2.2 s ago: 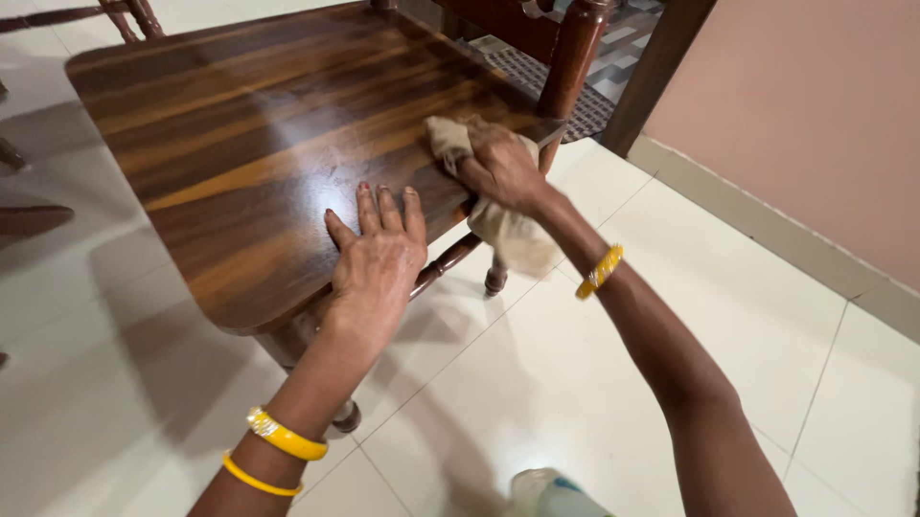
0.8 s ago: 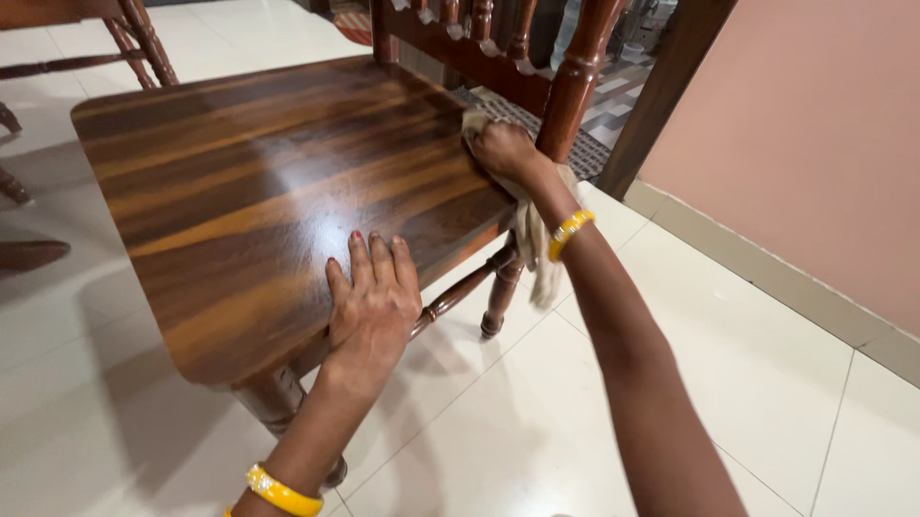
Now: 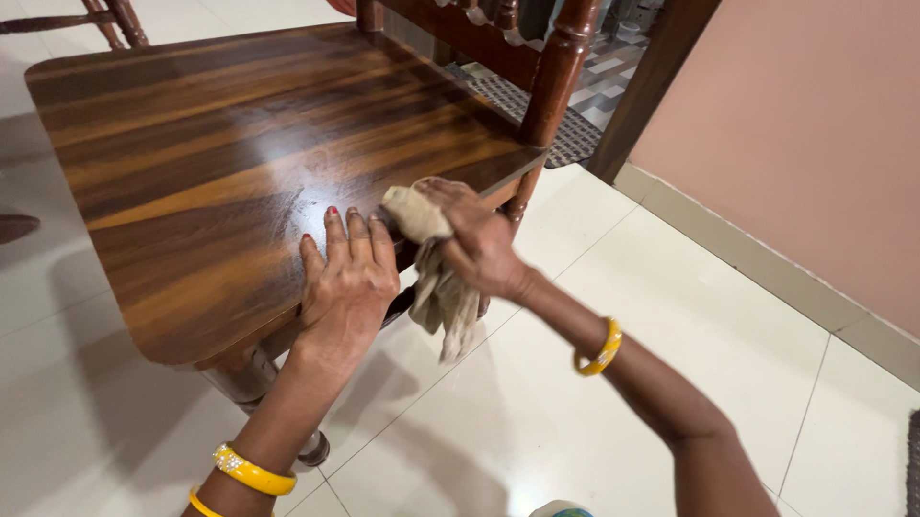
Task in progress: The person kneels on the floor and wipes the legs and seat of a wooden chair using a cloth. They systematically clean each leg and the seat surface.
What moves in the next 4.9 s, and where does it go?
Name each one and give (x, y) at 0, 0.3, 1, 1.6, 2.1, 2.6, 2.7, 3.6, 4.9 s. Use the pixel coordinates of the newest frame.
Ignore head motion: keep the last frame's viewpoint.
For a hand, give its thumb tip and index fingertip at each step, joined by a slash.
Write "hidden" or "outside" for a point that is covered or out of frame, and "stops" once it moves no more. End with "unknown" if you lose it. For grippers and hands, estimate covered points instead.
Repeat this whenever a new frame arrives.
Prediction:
beige cleaning cloth: (438, 266) (481, 218) (478, 265) (252, 289) (469, 245) (520, 341) (508, 362) (483, 374) (483, 374)
wooden chair with striped seat: (280, 165) (280, 165) (280, 165) (280, 165) (280, 165) (280, 165) (315, 203) (272, 137) (204, 120)
left hand: (369, 250)/(370, 216) (373, 248)/(376, 210) (395, 325)/(409, 307) (401, 318)/(407, 325) (362, 318)/(360, 288) (335, 290)/(349, 270) (330, 285)/(352, 271) (238, 240)/(275, 257) (212, 178)/(163, 180)
right hand: (453, 234)/(433, 185) (484, 138)/(487, 141) (487, 145)/(486, 133) (311, 291)/(267, 251) (519, 167)/(507, 155) (507, 298)/(509, 292) (493, 293)/(493, 283) (429, 173)/(420, 185) (457, 158)/(426, 166)

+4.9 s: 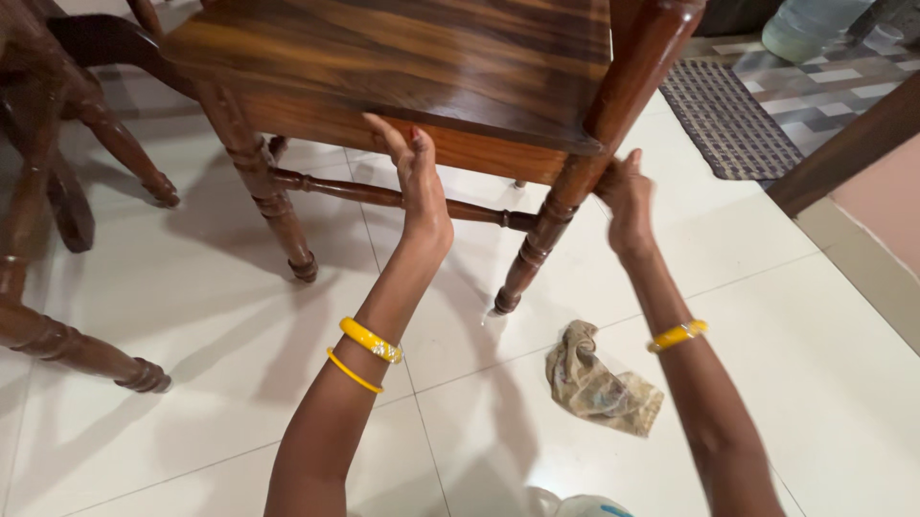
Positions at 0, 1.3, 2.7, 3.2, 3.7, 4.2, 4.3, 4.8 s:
beige cleaning cloth: (597, 385) (597, 385) (597, 385) (597, 385) (597, 385) (597, 385) (597, 385) (625, 302)
wooden chair with striped seat: (424, 72) (409, 30) outside outside outside outside outside (350, 20)
left hand: (412, 128)/(364, 122) (306, 44)/(256, 53) (381, 79)/(320, 72) (295, 46)/(248, 32) (340, 37)/(257, 12) (294, 18)/outside (301, 32)/outside (482, 215)/(478, 168)
right hand: (641, 155)/(598, 157) (459, 158)/(435, 171) (516, 80)/(505, 79) (494, 66)/(475, 74) (512, 47)/(499, 53) (494, 44)/(485, 64) (491, 56)/(484, 75) (599, 283)/(611, 277)

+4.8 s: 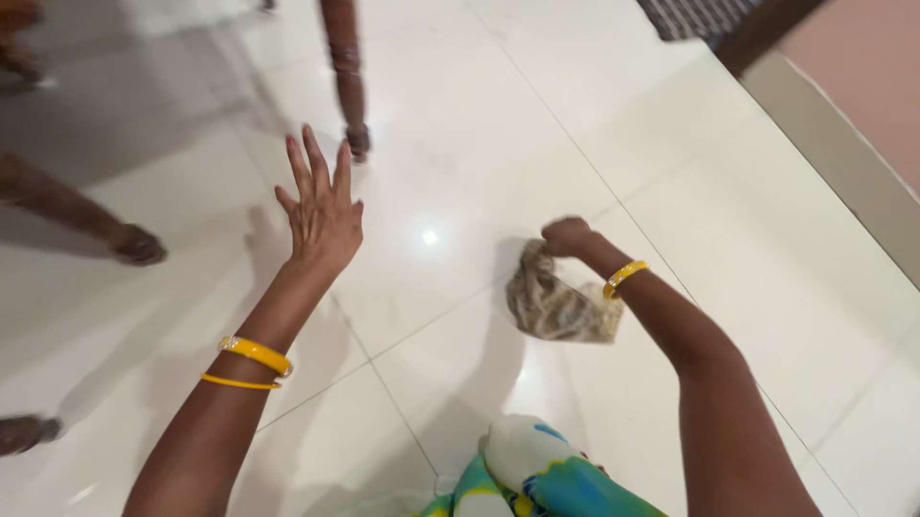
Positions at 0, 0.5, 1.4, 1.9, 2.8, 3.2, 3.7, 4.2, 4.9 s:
beige cleaning cloth: (558, 299) (484, 253) (35, 405) outside hidden hidden outside outside hidden
wooden chair with striped seat: (65, 201) (65, 201) (65, 201) (65, 201) outside outside hidden hidden hidden
left hand: (361, 208)/(342, 143) (469, 283)/(459, 213) (164, 238)/(159, 236) outside outside outside outside unknown
right hand: (538, 255)/(553, 245) (501, 246)/(505, 253) (190, 237)/(163, 196) outside outside outside outside outside outside

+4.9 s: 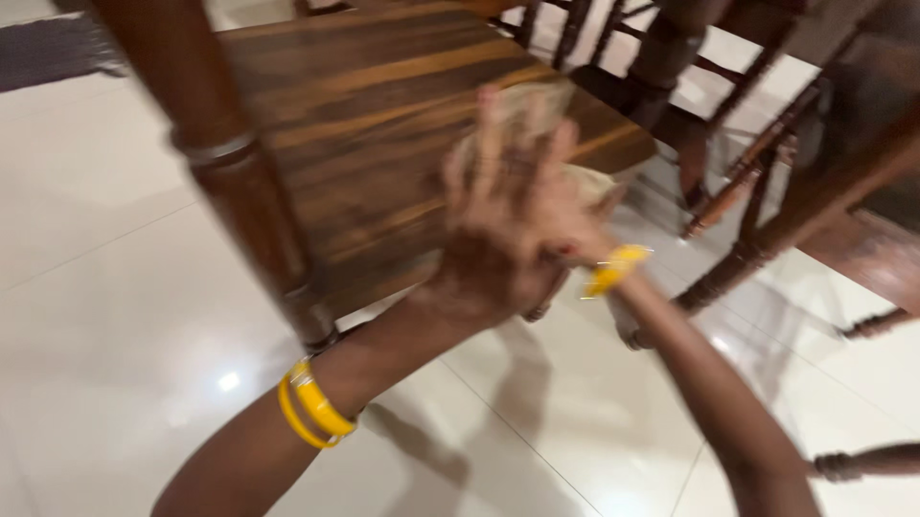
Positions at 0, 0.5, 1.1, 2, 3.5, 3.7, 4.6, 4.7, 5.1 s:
beige cleaning cloth: (543, 136) (522, 157) (533, 147) (393, 131) (365, 183) (365, 180) (525, 80) (467, 73) (370, 132)
left hand: (576, 236)/(554, 130) (526, 231)/(519, 155) (574, 246)/(547, 142) (513, 248)/(494, 162) (560, 330)/(556, 225) (663, 346)/(626, 267) (489, 280)/(455, 211) (491, 279)/(452, 214) (485, 274)/(460, 223)
right hand: (518, 223)/(513, 176) (518, 204)/(516, 187) (523, 208)/(512, 181) (358, 158)/(352, 135) (386, 262)/(366, 219) (359, 227)/(344, 191) (502, 79)/(524, 98) (443, 77)/(467, 89) (327, 159)/(332, 152)

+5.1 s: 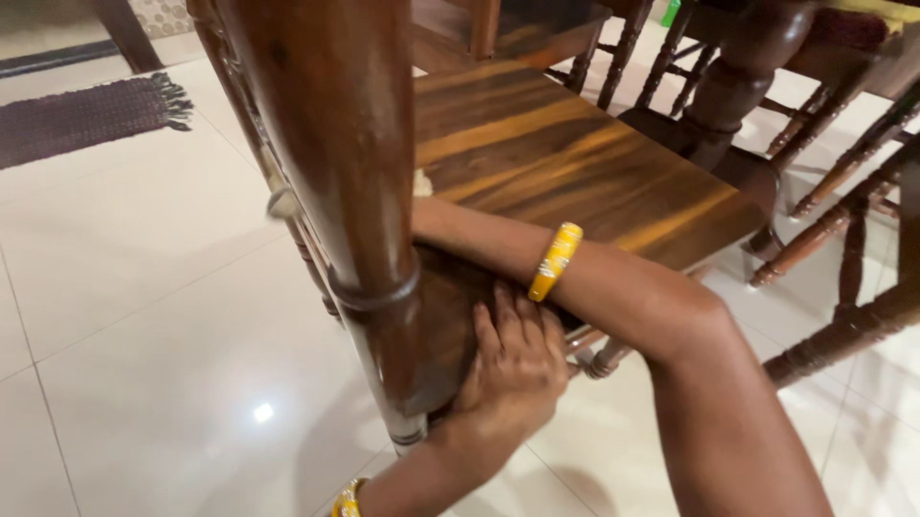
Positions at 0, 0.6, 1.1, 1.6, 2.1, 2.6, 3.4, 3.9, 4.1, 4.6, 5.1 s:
beige cleaning cloth: (420, 184) (643, 182) (629, 218) (601, 262) (696, 256) (536, 363) (655, 303) (488, 383) (465, 418) (422, 435) (465, 396)
left hand: (562, 358)/(534, 301) (535, 357)/(517, 302) (565, 308)/(503, 299) (573, 341)/(545, 265) (585, 344)/(568, 273) (562, 323)/(566, 286) (570, 309)/(563, 271) (566, 309)/(557, 275) (596, 348)/(596, 291) (524, 301)/(572, 270) (561, 315)/(553, 249)
right hand: (376, 214)/(381, 205) (646, 197)/(644, 193) (625, 261)/(629, 253) (625, 292)/(636, 268) (702, 251)/(737, 235) (482, 378)/(493, 346) (603, 304)/(619, 285) (416, 412)/(422, 394) (400, 450)/(382, 442) (412, 445)/(395, 424) (435, 416)/(428, 404)

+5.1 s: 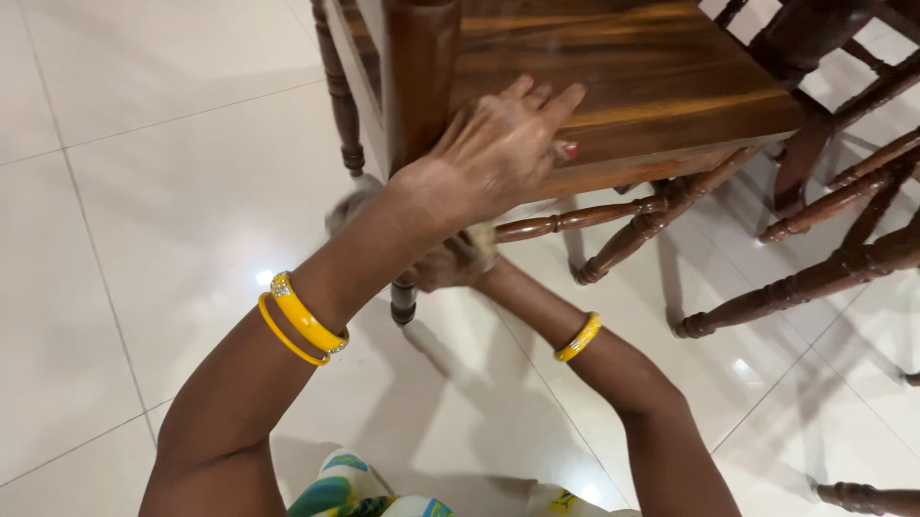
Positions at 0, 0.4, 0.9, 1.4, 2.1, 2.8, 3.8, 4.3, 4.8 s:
beige cleaning cloth: (460, 247) (467, 259) (685, 151) (711, 177) (719, 187) (696, 214) (611, 226) (522, 206) (549, 206)
left hand: (563, 144)/(571, 79) (580, 96)/(585, 59) (560, 188)/(573, 118) (532, 161)/(561, 119) (574, 260)/(591, 237) (529, 259)/(541, 209) (544, 231)/(532, 198) (561, 262)/(572, 240) (544, 174)/(539, 86)
right hand: (430, 259)/(426, 246) (469, 280)/(466, 254) (655, 159)/(664, 136) (680, 183)/(722, 166) (704, 192)/(724, 169) (719, 173)/(700, 173) (590, 192)/(595, 178) (532, 224)/(515, 212) (556, 215)/(557, 200)

